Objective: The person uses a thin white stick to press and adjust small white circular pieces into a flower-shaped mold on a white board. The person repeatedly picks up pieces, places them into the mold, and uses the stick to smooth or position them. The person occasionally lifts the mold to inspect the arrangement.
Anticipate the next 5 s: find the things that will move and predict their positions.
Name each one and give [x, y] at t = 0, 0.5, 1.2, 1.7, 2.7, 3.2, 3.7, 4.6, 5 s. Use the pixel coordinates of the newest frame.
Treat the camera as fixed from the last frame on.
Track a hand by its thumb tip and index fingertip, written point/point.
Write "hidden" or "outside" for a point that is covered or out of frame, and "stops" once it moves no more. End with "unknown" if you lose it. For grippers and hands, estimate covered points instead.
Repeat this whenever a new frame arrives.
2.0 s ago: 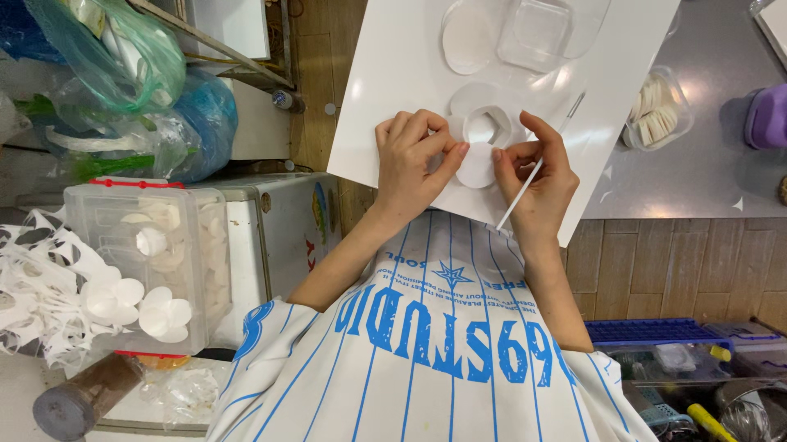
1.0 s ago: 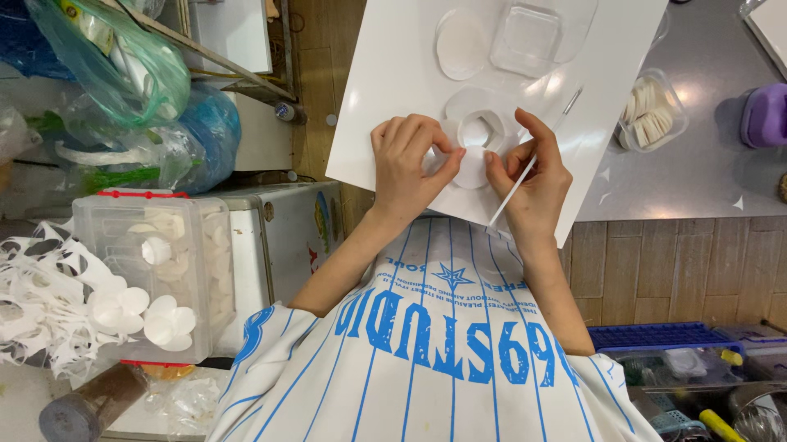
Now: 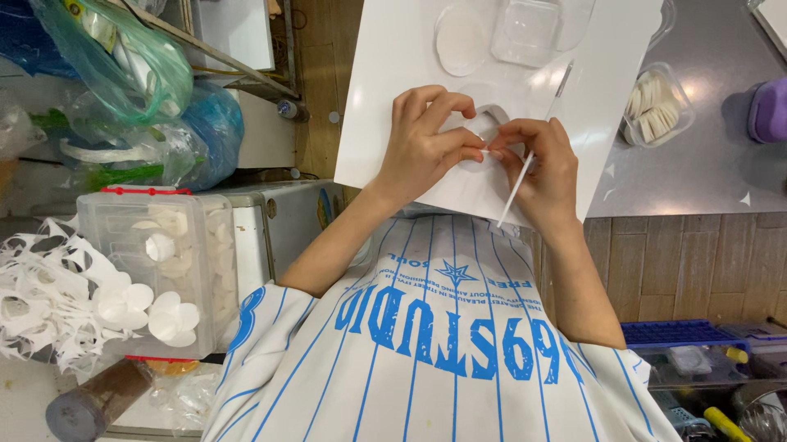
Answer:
thin white stick: [534, 150] [531, 146] [582, 164] [591, 165] [585, 163] [584, 166] [547, 162] [559, 172] [558, 173]
white flower-shaped mold: [487, 129] [487, 130] hidden hidden hidden [439, 135] [484, 152] [497, 133] [499, 132]
left hand: [484, 159]/[474, 145] [481, 164]/[472, 151] [513, 176]/[525, 115] [516, 168]/[538, 104] [512, 155]/[526, 123] [366, 89]/[459, 55] [403, 100]/[518, 87] [406, 94]/[475, 111] [455, 125]/[475, 104]
right hand: [496, 146]/[505, 127] [489, 155]/[499, 149] [556, 141]/[555, 130] [572, 139]/[570, 126] [566, 137]/[563, 123] [559, 139]/[568, 125] [490, 170]/[524, 127] [537, 155]/[543, 126] [525, 160]/[542, 126]

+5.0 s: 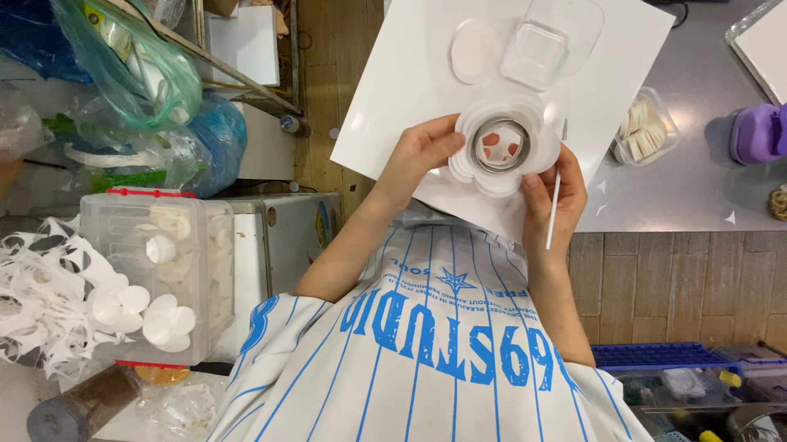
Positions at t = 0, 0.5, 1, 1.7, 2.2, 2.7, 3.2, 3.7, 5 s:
thin white stick: [557, 185] [561, 187] [570, 190] [568, 191] [566, 192] [504, 190] [641, 32] [599, 7] [569, 240]
white flower-shaped mold: [500, 145] [492, 154] [465, 156] [467, 158] [458, 168] [462, 162] [479, 152] [484, 151] [495, 151]
left hand: [460, 136]/[478, 118] [466, 170]/[480, 136] [449, 202]/[464, 152] [458, 134]/[454, 134] [473, 86]/[463, 45] [472, 90]/[452, 53] [464, 188]/[465, 170] [471, 179]/[475, 162] [462, 178]/[477, 171]
right hand: [526, 172]/[542, 141] [525, 178]/[549, 140] [541, 174]/[560, 144] [538, 176]/[554, 147] [536, 174]/[551, 149] [464, 192]/[467, 174] [609, 14]/[604, 34] outside/[566, 9] [549, 211]/[556, 211]

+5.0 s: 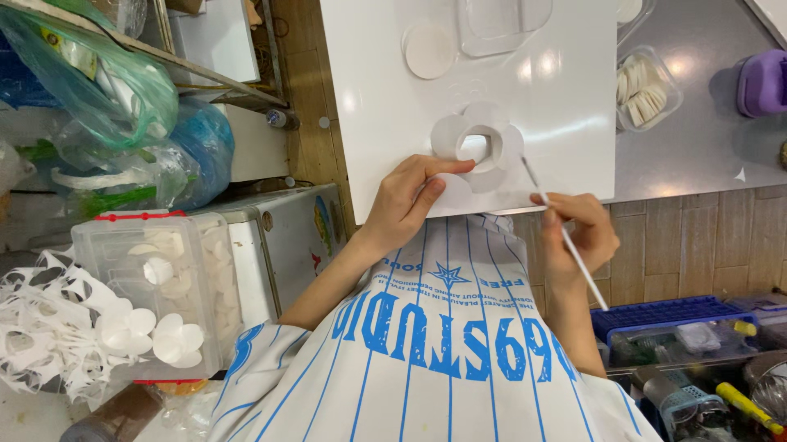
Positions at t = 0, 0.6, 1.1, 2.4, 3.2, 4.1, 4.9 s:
thin white stick: [563, 232] [549, 221] [547, 225] [513, 151] [512, 174] [505, 179] [567, 167]
small white round piece: hidden hidden hidden [458, 147] [460, 162] [462, 166] hidden
left hand: [445, 179]/[461, 170] [438, 170]/[452, 158] [438, 170]/[451, 161] [463, 160]/[438, 157] [462, 175]/[452, 162] [466, 176]/[450, 172] [494, 171]/[488, 116]
right hand: [541, 204]/[547, 203] [523, 196]/[517, 189] [528, 198]/[521, 190] [473, 143]/[503, 153] [464, 173]/[493, 187] [471, 174]/[493, 189] [529, 148]/[548, 152]

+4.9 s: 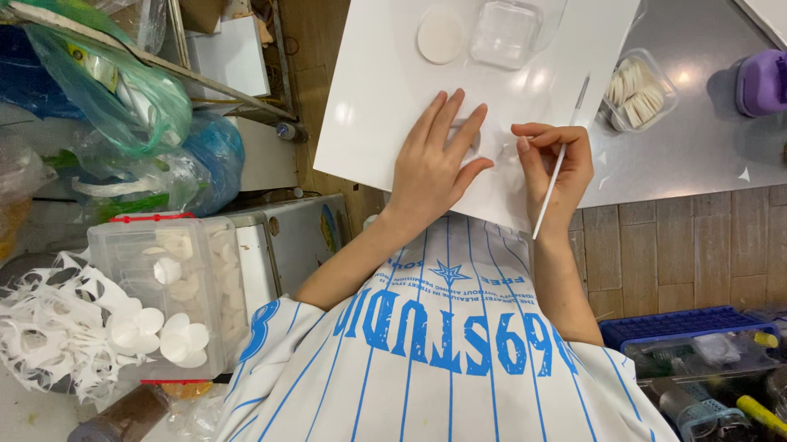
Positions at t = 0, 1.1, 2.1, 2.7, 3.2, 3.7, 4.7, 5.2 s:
thin white stick: [561, 157] [561, 158] [566, 168] [585, 155] outside [560, 165] [493, 228] [553, 213]
white flower-shaped mold: [462, 138] [446, 154] [443, 145] stops
left hand: [489, 163]/[482, 108] [423, 158]/[456, 129] [444, 100]/[445, 66] [428, 61]/[424, 37] [437, 73]/[427, 35] [437, 73]/[427, 29] [439, 68]/[420, 25] [434, 62]/[415, 46]
right hand: [523, 139]/[542, 143] [527, 136]/[538, 139] [579, 147]/[551, 127] [561, 125]/[571, 122] [508, 2]/[515, 17] [517, 147]/[519, 139] [475, 203]/[480, 208] [536, 184]/[542, 183]

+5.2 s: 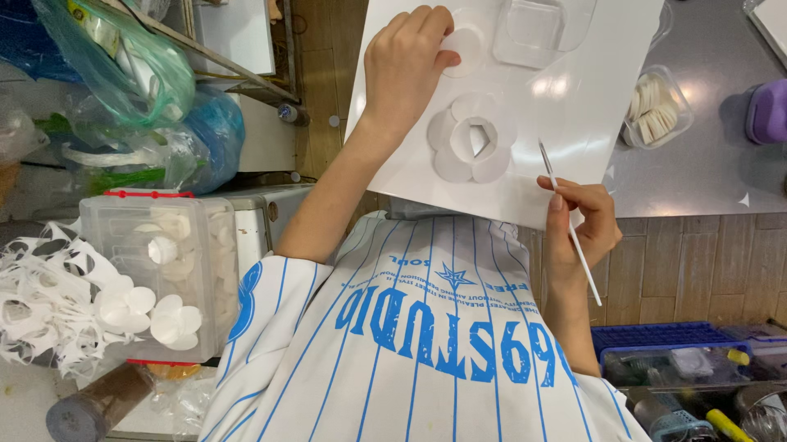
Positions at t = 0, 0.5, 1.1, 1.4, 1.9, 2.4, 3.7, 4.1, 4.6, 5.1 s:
thin white stick: [569, 222] [573, 215] [571, 212] [569, 212] [573, 205] [564, 168] [583, 177] [580, 178] [583, 168] [564, 159]
white flower-shaped mold: [471, 139] [471, 139] [471, 139] [471, 139] [471, 139] [471, 139] [471, 139] [471, 139] [478, 130] [487, 144]
small white round piece: hidden hidden hidden hidden [457, 59] [504, 139] [535, 152] [533, 153] [525, 149] [508, 136]
left hand: [459, 54]/[443, 34] [447, 51]/[437, 32] [443, 52]/[450, 33] [444, 51]/[451, 34] [440, 49]/[440, 43] [487, 135]/[488, 112] outside [529, 248]/[534, 133] [477, 163]/[474, 92] [461, 153]/[484, 91]
right hand: [555, 191]/[561, 191] [559, 183]/[563, 182] [556, 182]/[558, 180] [554, 182]/[556, 178] [561, 177]/[554, 175] [516, 157]/[536, 130] [549, 155]/[552, 149] [550, 159]/[554, 151] [537, 154]/[550, 144] [517, 148]/[539, 116]

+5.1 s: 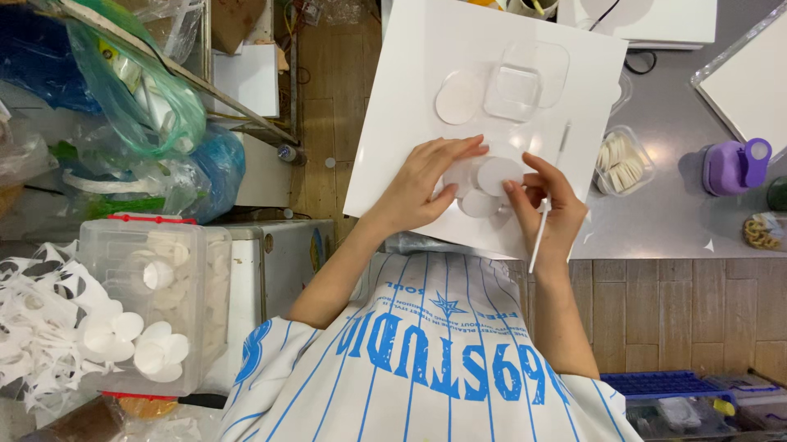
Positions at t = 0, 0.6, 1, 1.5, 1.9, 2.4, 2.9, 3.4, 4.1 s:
thin white stick: [548, 198] [536, 198] [535, 196] [537, 206] [520, 208] [529, 207] [533, 202] [523, 206] [599, 234]
white flower-shaped mold: [480, 182] [485, 182] [486, 180] [490, 177] [494, 175] [490, 181] [487, 180] [484, 185] [475, 186]
small white round piece: [498, 176] [486, 186] [487, 184] [488, 180] hidden hidden hidden hidden hidden
left hand: [456, 188]/[477, 136] [463, 168]/[476, 129] [488, 186]/[494, 135] [486, 190]/[484, 173] [482, 198]/[476, 187] [484, 197]/[477, 192] [473, 201]/[464, 191] [473, 202]/[464, 195] [456, 121]/[447, 92]
right hand: [506, 186]/[525, 159] [493, 192]/[514, 154] [494, 190]/[515, 155] [493, 196]/[515, 170] [486, 198]/[493, 185] [489, 201]/[499, 194] [491, 205]/[497, 189] [488, 206]/[494, 200] [564, 219]/[578, 208]

